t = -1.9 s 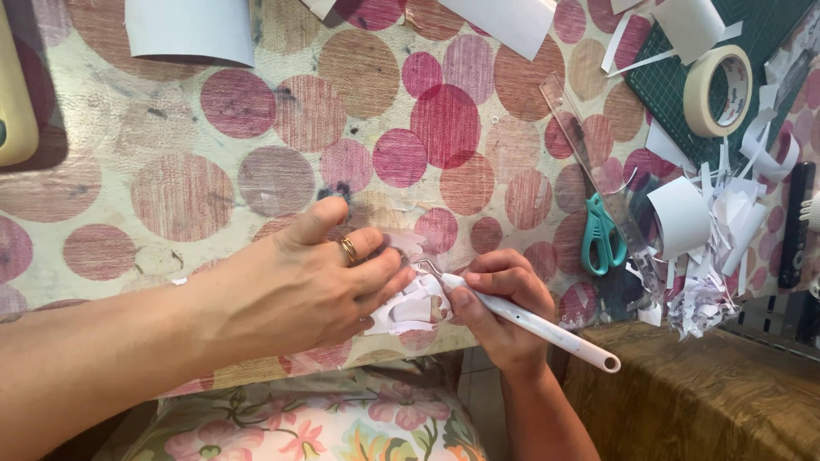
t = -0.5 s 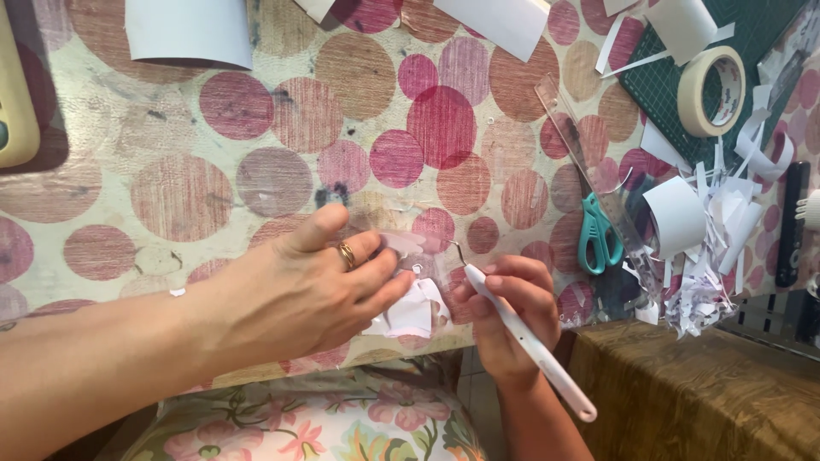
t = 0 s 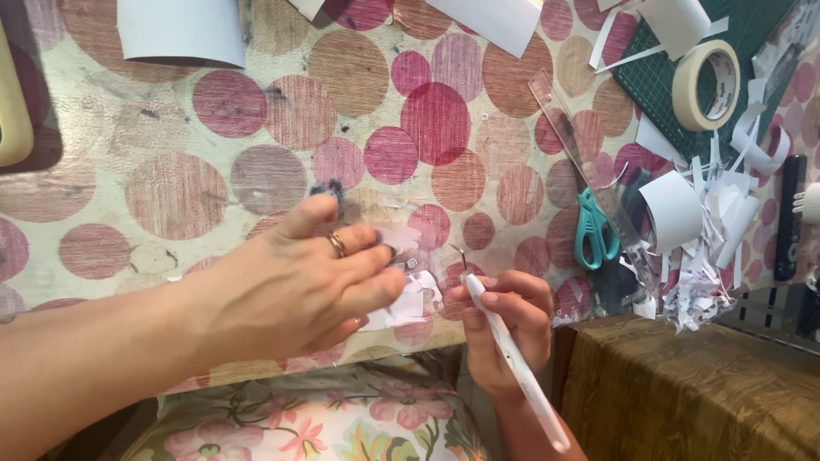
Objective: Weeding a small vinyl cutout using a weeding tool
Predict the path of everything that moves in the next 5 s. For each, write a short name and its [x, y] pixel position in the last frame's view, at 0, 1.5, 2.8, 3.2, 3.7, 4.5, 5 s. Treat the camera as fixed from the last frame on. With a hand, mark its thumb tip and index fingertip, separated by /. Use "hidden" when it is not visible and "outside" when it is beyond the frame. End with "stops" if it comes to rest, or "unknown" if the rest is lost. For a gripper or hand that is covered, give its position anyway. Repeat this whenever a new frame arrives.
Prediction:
white weeding tool with metal hook: [512, 356] [518, 362] [532, 292] [531, 293] stops
small white vinyl cutout: [401, 282] [396, 288] [393, 265] stops
left hand: [355, 317]/[387, 281] [359, 297]/[353, 266] [343, 258]/[381, 249] [358, 252]/[382, 246] stops
right hand: [473, 307]/[488, 302] [479, 316]/[492, 307] [465, 264]/[476, 260] stops

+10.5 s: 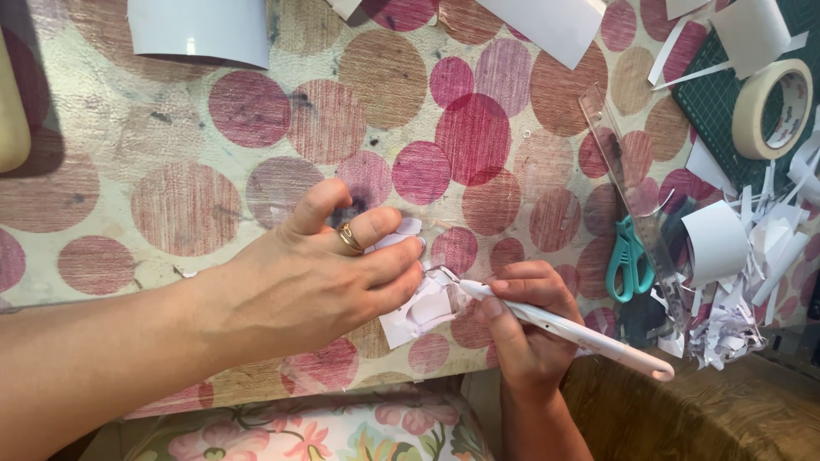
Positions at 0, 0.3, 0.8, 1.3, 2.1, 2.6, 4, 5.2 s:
white weeding tool with metal hook: [561, 328] [562, 327] [560, 323] [566, 324] [502, 366] [500, 349] [488, 372] [487, 381]
left hand: [376, 276]/[406, 273] [376, 275]/[407, 273] [381, 279]/[406, 274] [375, 280]/[412, 269] [379, 306]/[416, 273] [372, 311]/[400, 278] [380, 302]/[410, 280] [376, 312]/[422, 274]
right hand: [489, 298]/[500, 294] [488, 298]/[502, 293] [489, 296]/[498, 291] [499, 294]/[513, 289] [458, 318]/[469, 300] [483, 304]/[476, 292] [457, 340]/[447, 333] [458, 353]/[447, 343]

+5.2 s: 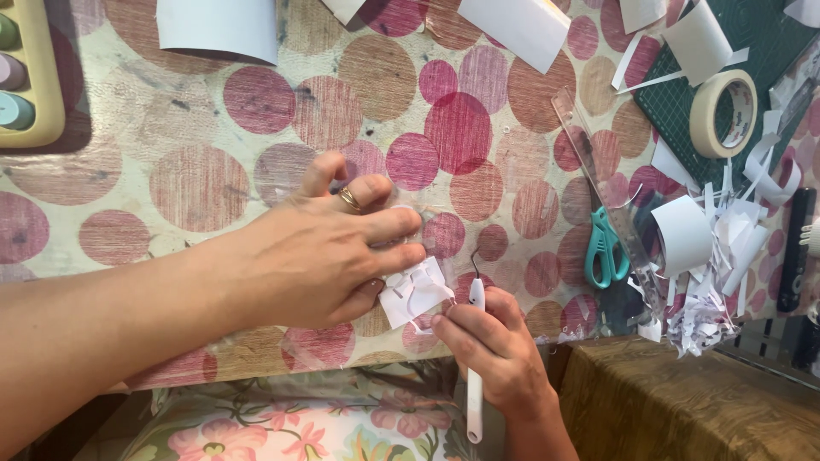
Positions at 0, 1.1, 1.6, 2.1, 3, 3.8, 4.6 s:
white weeding tool with metal hook: [475, 355] [471, 360] [469, 375] [466, 387] [501, 358] [545, 337] [538, 329]
small white vinyl cutout: [411, 280] [416, 286] [411, 289] [422, 300] [467, 329] [382, 296] [380, 305]
left hand: [371, 291]/[414, 255] [378, 288]/[427, 251] [380, 280]/[359, 275] [398, 350]/[430, 303] [459, 362]/[459, 350] [381, 334]/[403, 301] [382, 344]/[390, 329]
right hand: [448, 330]/[437, 321] [452, 335]/[432, 318] [444, 342]/[431, 332] [432, 341]/[427, 336] [453, 360]/[470, 341] [463, 314]/[483, 307] [479, 317]/[486, 305]

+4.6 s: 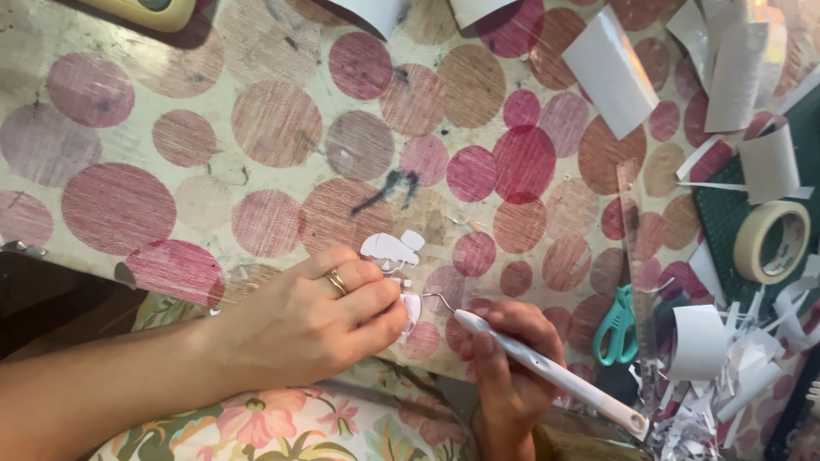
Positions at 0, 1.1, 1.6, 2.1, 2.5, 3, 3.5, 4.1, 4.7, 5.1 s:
white weeding tool with metal hook: [542, 365] [523, 361] [521, 364] [519, 364] [522, 358] [527, 352] [525, 357] [520, 363] [526, 351] [530, 343]
right hand: [486, 333]/[497, 324] [461, 326]/[473, 325] [457, 327]/[471, 327] [457, 327]/[469, 326] [462, 323]/[474, 325] [473, 323]/[483, 320] [466, 324]/[478, 325] [457, 325]/[472, 325] [468, 321]/[481, 323] [478, 321]/[487, 320]

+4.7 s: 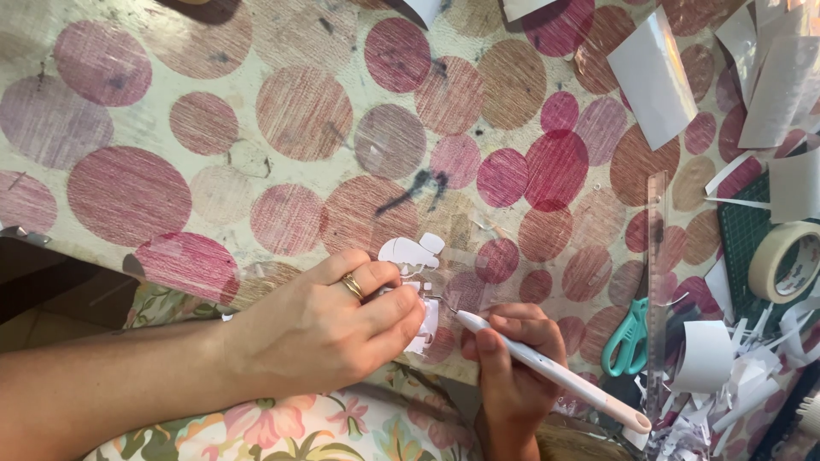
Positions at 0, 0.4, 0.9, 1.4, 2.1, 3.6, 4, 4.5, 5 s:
white weeding tool with metal hook: [547, 366] [553, 358] [549, 360] [556, 333] [554, 348] [538, 378] [543, 375] [547, 378] [539, 376]
right hand: [488, 331]/[500, 333] [499, 332]/[508, 331] [489, 329]/[502, 327] [496, 307]/[504, 318] [494, 322]/[502, 321] [474, 336]/[494, 338] [484, 332]/[496, 335] [490, 337]/[501, 338] [480, 336]/[494, 337]

